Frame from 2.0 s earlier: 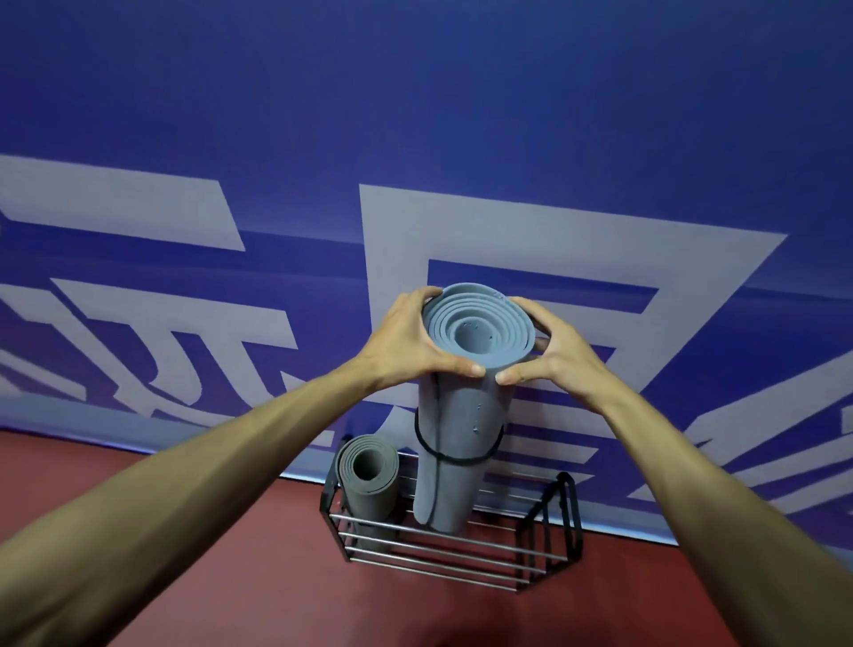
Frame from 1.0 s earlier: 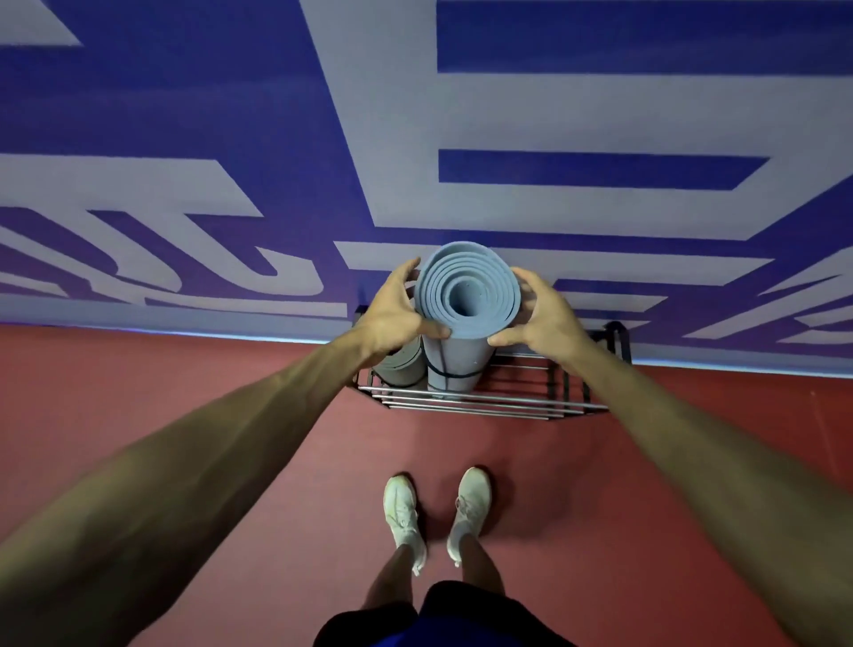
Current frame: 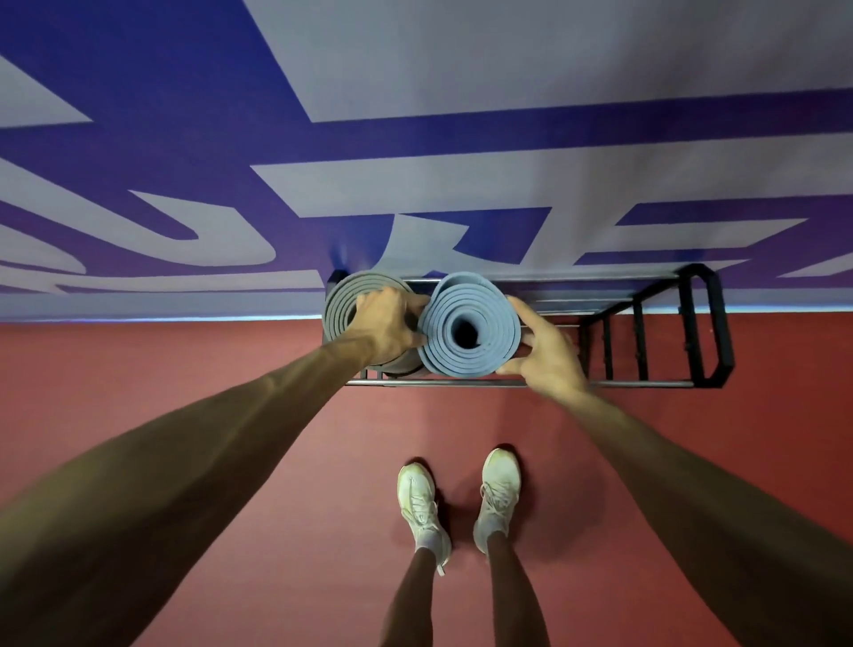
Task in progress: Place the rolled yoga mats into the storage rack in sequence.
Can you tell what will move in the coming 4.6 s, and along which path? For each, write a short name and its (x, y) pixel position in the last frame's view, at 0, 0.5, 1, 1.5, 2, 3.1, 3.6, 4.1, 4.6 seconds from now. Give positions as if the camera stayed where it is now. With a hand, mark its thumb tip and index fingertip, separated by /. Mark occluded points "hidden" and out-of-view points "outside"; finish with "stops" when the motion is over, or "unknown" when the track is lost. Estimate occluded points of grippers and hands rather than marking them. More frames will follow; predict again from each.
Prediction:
left hand: (427, 341)/(439, 308) (433, 317)/(429, 292) (427, 308)/(434, 289) (440, 320)/(426, 291) (440, 324)/(425, 287) outside unknown
right hand: (492, 378)/(491, 301) (501, 374)/(501, 293) (496, 370)/(494, 296) (520, 369)/(505, 315) (528, 365)/(534, 329) (261, 605)/(250, 591) outside unknown

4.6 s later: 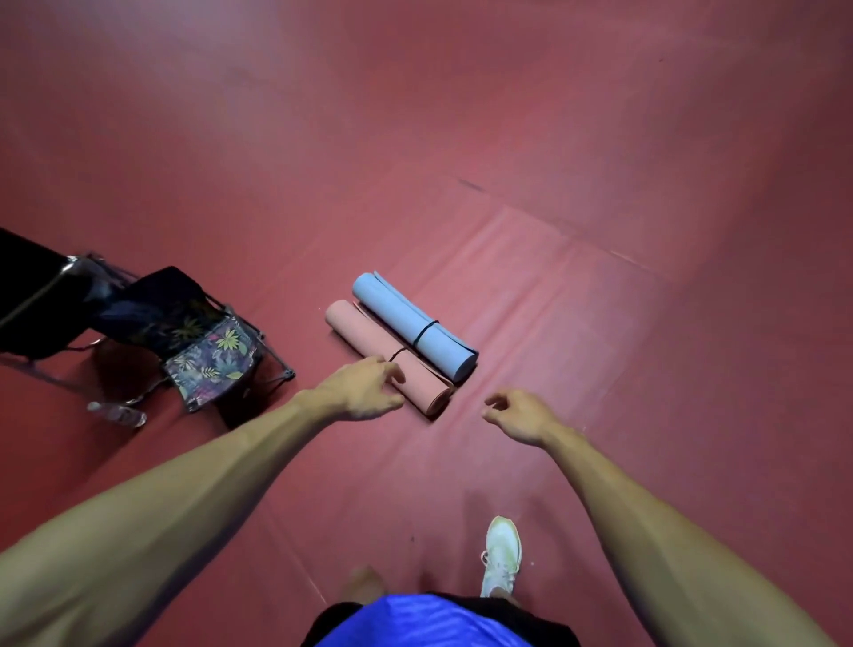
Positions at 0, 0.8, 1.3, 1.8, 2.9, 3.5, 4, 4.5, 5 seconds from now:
pink rolled yoga mat: (386, 355) (386, 355) (386, 355) (386, 354) (465, 391) outside hidden hidden hidden
left hand: (399, 399)/(399, 384) (400, 334)/(410, 329) (422, 388)/(435, 369) (419, 395)/(444, 370) (426, 395)/(492, 353) outside unknown
right hand: (483, 412)/(484, 404) (439, 344)/(440, 343) (439, 389)/(445, 397) (436, 395)/(431, 397) (473, 387)/(482, 400) outside unknown

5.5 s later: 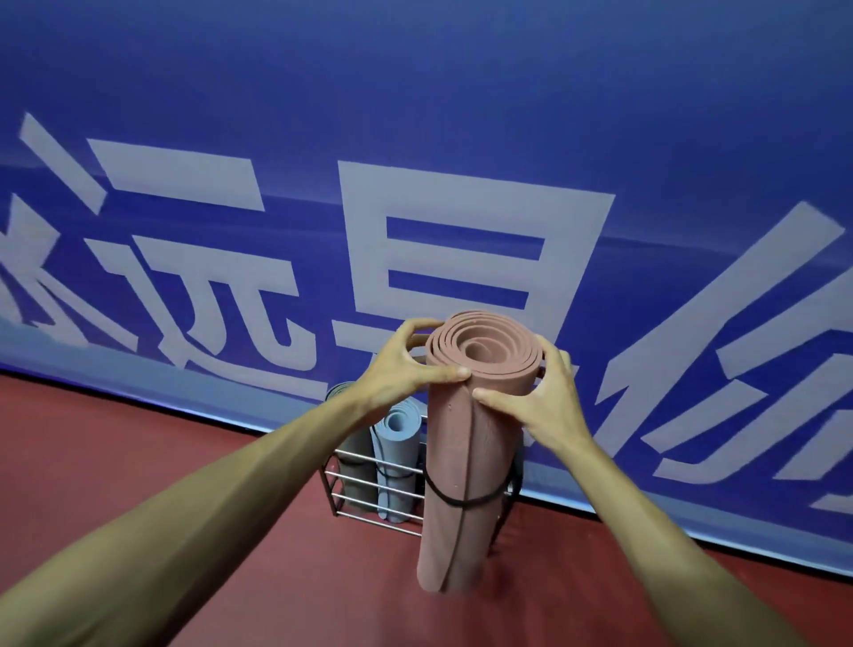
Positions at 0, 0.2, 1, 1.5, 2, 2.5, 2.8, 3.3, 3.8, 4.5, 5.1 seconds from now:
pink rolled yoga mat: (468, 454) (451, 401) (448, 317) (452, 350) (447, 384) (439, 407) (439, 418) (440, 429) stops
left hand: (469, 376)/(448, 326) (458, 330)/(441, 287) (455, 291)/(449, 258) (451, 350)/(442, 317) (442, 400)/(439, 368) (432, 426)/(427, 393) (431, 437)/(427, 406) (428, 441)/(426, 407) (426, 441)/(426, 411) (410, 401)/(407, 398) outside/(76, 646)
right hand: (473, 396)/(520, 332) (460, 347)/(502, 298) (456, 302)/(488, 262) (454, 356)/(476, 321) (443, 405)/(465, 369) (434, 432)/(454, 398) (432, 446)/(454, 413) (435, 456)/(463, 419) (442, 460)/(466, 424) (446, 415)/(441, 406) (173, 587)/(162, 564)

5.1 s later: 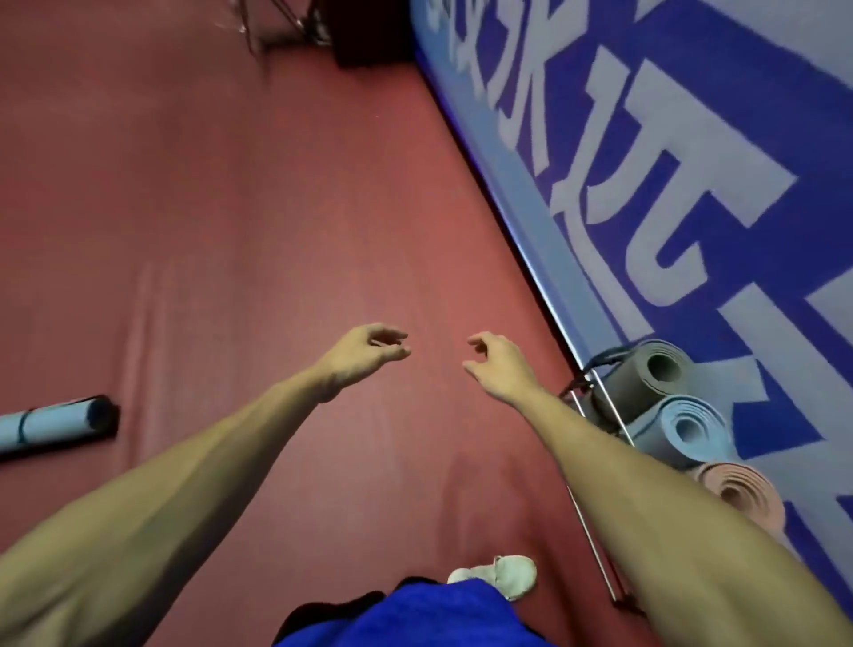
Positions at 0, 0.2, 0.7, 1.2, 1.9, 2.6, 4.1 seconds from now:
light blue rolled yoga mat: (47, 427) (47, 427) (47, 427) (47, 427) (47, 427) (47, 427) (34, 353)
left hand: (410, 352)/(411, 341) (205, 387)/(212, 373) outside outside outside (37, 401)/(45, 402) outside
right hand: (465, 367)/(469, 344) (292, 383)/(298, 361) outside outside outside (56, 423)/(79, 421) outside/(36, 326)

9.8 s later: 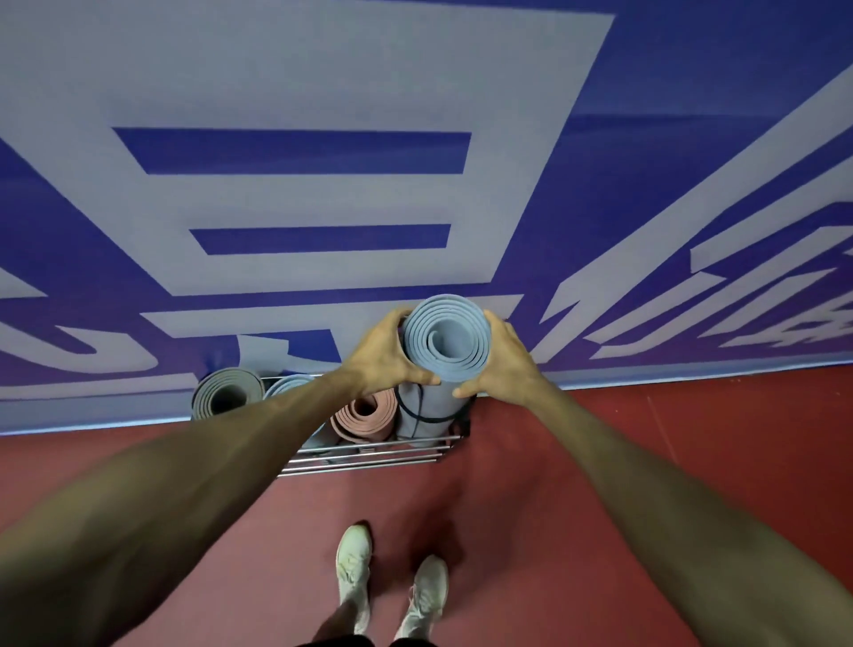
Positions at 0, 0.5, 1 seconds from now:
light blue rolled yoga mat: (440, 370) (433, 381) (426, 388)
left hand: (439, 385)/(422, 315) (434, 412)/(415, 355) (425, 414)/(405, 369)
right hand: (446, 398)/(468, 317) (443, 421)/(462, 347) (436, 426)/(445, 361)

